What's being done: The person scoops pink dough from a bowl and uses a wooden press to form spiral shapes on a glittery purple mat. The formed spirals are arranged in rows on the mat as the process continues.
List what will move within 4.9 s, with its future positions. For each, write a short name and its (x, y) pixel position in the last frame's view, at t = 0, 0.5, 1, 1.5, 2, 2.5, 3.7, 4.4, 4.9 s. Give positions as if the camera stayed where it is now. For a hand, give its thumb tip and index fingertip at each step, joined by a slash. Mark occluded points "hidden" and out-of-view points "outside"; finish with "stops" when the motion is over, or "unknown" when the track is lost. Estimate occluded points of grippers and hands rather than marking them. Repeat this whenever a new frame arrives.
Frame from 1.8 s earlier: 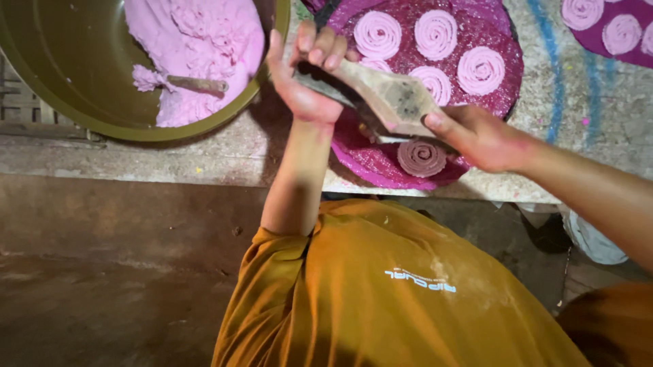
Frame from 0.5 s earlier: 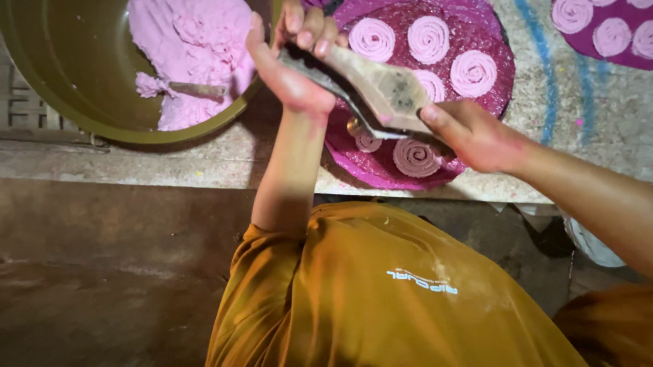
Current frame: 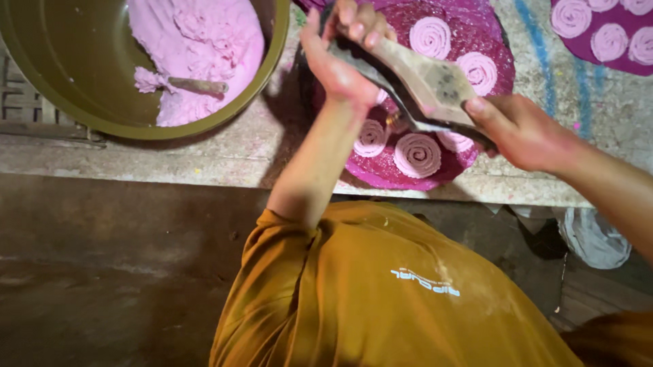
wooden dough press: (431, 94) (389, 111) (456, 104) (456, 90) (478, 114) (533, 148) outside outside outside
dark magenta mat with dough spirals: (454, 56) (454, 56) (454, 56) (454, 56) (454, 56) (454, 56) (454, 56) (454, 56) (424, 124)
left hand: (312, 9)/(342, 28) (263, 31)/(297, 48) (349, 7)/(384, 21) (397, 119)/(403, 100) (374, 114)/(381, 108) (367, 129)/(384, 120) (303, 143)/(308, 121) (297, 137)/(295, 115) (303, 137)/(294, 115)
right hand: (469, 103)/(477, 141) (431, 118)/(439, 153) (502, 119)/(499, 159) (500, 109)/(488, 141) (524, 147)/(476, 155) (563, 196)/(504, 184) outside (478, 132)/(489, 115) (492, 106)/(491, 94)

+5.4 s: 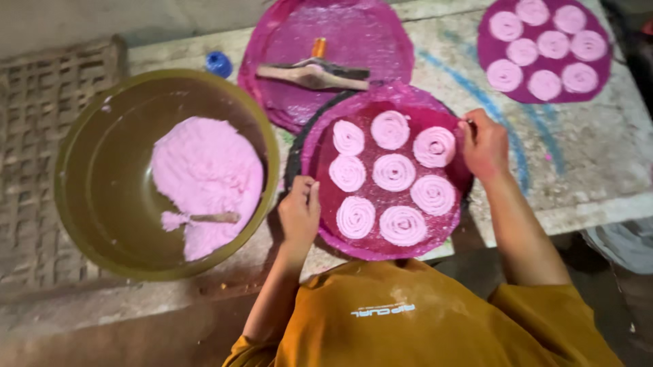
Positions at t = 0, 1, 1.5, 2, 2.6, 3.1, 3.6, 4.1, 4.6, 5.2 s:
wooden dough press: (313, 74) (313, 74) (313, 74) (318, 55) (450, 56) (520, 108) (536, 119) (537, 120) (392, 260) (289, 260)
dark magenta mat with dough spirals: (391, 173) (609, 114) (595, 102) (595, 102) (595, 102) (595, 102) (595, 102) (595, 102) (595, 102) hidden
glittery purple mat: hidden (413, 156) (413, 156) (398, 160) (393, 153) (398, 151) (399, 155) (392, 144) (384, 141) (384, 141)
round black-rimmed tray: (380, 171) (380, 171) (380, 171) (395, 153) (390, 147) (395, 150) (393, 160) (387, 150) stops
left hand: (316, 182)/(312, 182) (521, 85)/(516, 77) (312, 181)/(287, 177) (351, 203)/(339, 194) (336, 180)/(309, 170) (333, 159)/(311, 153) (358, 130)/(352, 118) (319, 154)/(308, 132) (409, 301)/(412, 250) (230, 282)/(237, 269)
right hand: (461, 122)/(464, 120) outside (505, 94)/(507, 79) (339, 67)/(342, 40) (477, 88)/(454, 85) (543, 156)/(507, 124) (555, 166)/(524, 134) (554, 172)/(526, 138) (445, 261)/(420, 222) (344, 276)/(340, 254)

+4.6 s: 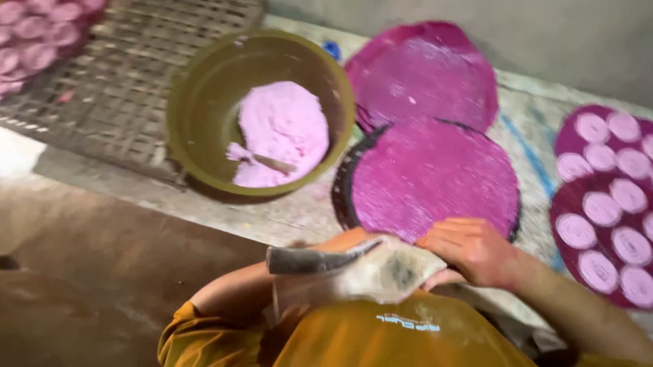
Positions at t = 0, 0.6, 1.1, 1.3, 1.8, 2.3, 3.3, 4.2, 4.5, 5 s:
wooden dough press: (383, 270) (274, 224) (156, 109) (146, 111) (147, 115) (138, 100) (179, 120) (171, 115) (174, 101) (175, 85)
wooden-handled dough spatula: (271, 163) (271, 163) (271, 163) (232, 149) (223, 143) (254, 147) (194, 103) (226, 110) (227, 143) (257, 140)
left hand: (385, 299)/(408, 259) (241, 216)/(251, 212) (183, 131)/(177, 117) (171, 120)/(148, 102) (171, 121)/(148, 103) (160, 105)/(134, 89) (206, 132)/(179, 96) (195, 120)/(179, 101) (193, 106)/(176, 93) (196, 94)/(155, 68)
right hand: (431, 285)/(424, 243) (345, 243)/(347, 230) (232, 99)/(225, 70) (241, 162)/(229, 146) (241, 147)/(245, 148) (265, 151)/(251, 144) (217, 125)/(219, 121) (280, 123)/(269, 108) (250, 157)/(237, 137) (278, 155)/(267, 136)

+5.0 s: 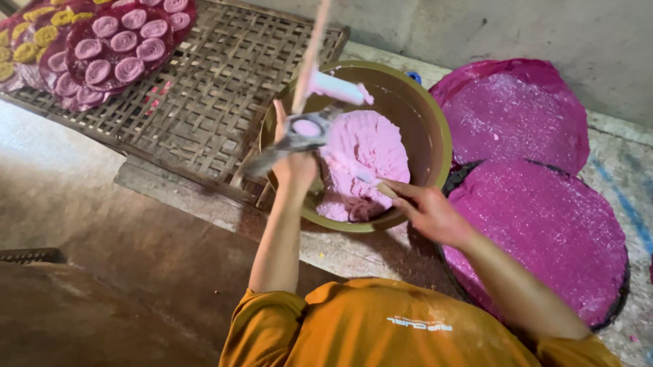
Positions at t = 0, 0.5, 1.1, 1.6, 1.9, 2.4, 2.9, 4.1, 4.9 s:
wooden dough press: (304, 122) (447, 193) (484, 237) (505, 242) (498, 237) (477, 228) (493, 226) (462, 218) (479, 193)
wooden-handled dough spatula: (382, 187) (332, 145) stops
left hand: (322, 133)/(289, 105) (419, 240)/(430, 221) (482, 262)/(491, 242) (406, 169)/(454, 131) (417, 177)/(430, 158) (391, 161)/(406, 162) (399, 156)/(414, 155) (372, 144)/(388, 146) (386, 117)/(407, 122)
right hand: (397, 202)/(386, 181) (532, 156)/(531, 87) (502, 254)/(529, 201) (568, 272)/(514, 286) (553, 265)/(527, 283) (519, 250)/(510, 288) (544, 255)/(534, 292) (505, 244)/(500, 285) (525, 215)/(518, 256)

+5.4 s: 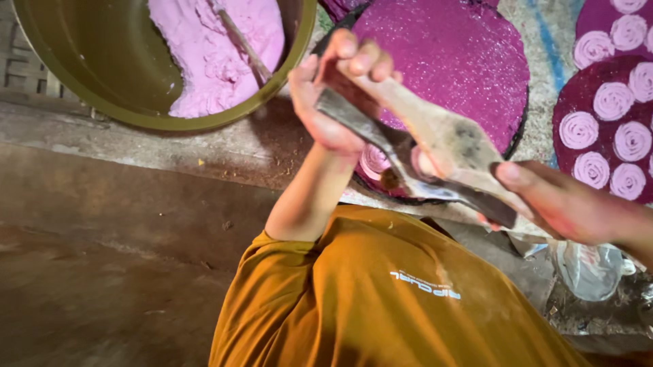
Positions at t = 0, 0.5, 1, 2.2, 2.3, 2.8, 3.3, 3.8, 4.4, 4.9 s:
wooden dough press: (449, 153) (502, 108) (566, 153) (572, 91) (585, 95) (627, 112) (618, 108) (608, 117) (591, 121) (580, 129)
pink dough spiral: (373, 161) (373, 161) (406, 152) (403, 149) (402, 150) (395, 148) (394, 147) (391, 145) (396, 147) (392, 152)
left hand: (311, 57)/(345, 66) outside/(427, 3) (404, 135)/(421, 120) (417, 130)/(411, 121) (415, 132)/(410, 123) (376, 96)/(374, 93) (376, 112)/(377, 97) (368, 91)/(367, 85) (358, 146)/(356, 140) (353, 162)/(355, 152)
right hand: (506, 171)/(485, 212) (540, 132)/(513, 166) (613, 183)/(537, 203) (635, 136)/(548, 108) (648, 146)/(560, 120) outside/(608, 132) outside/(601, 138) outside/(568, 140) (640, 182)/(566, 133) (628, 191)/(543, 142)

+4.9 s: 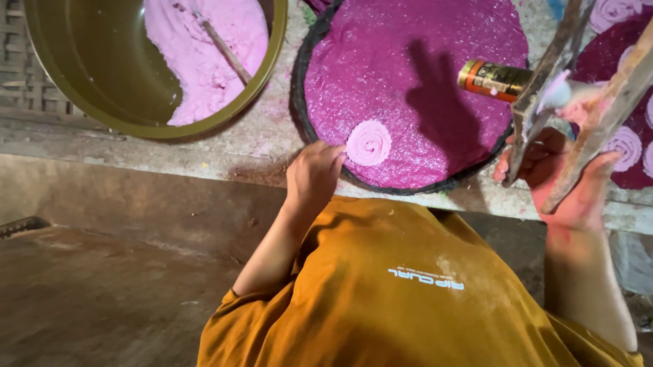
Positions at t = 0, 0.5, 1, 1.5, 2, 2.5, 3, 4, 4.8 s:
wooden dough press: (567, 100) (568, 103) (591, 108) (611, 125) (592, 111) (580, 108) (581, 109) (389, 111) (384, 109)
left hand: (343, 156)/(344, 146) (337, 166)/(339, 148) outside outside (365, 182)/(374, 156) (368, 184)/(378, 162) (343, 133)/(336, 97) (257, 34)/(290, 33) (245, 41)/(277, 48)
right hand: (619, 163)/(535, 118) (616, 163)/(544, 117) (644, 167)/(532, 149) (646, 187)/(551, 147) (631, 170)/(539, 135) (614, 175)/(532, 133) (620, 169)/(533, 130) (438, 115)/(427, 159) (434, 112)/(444, 157)

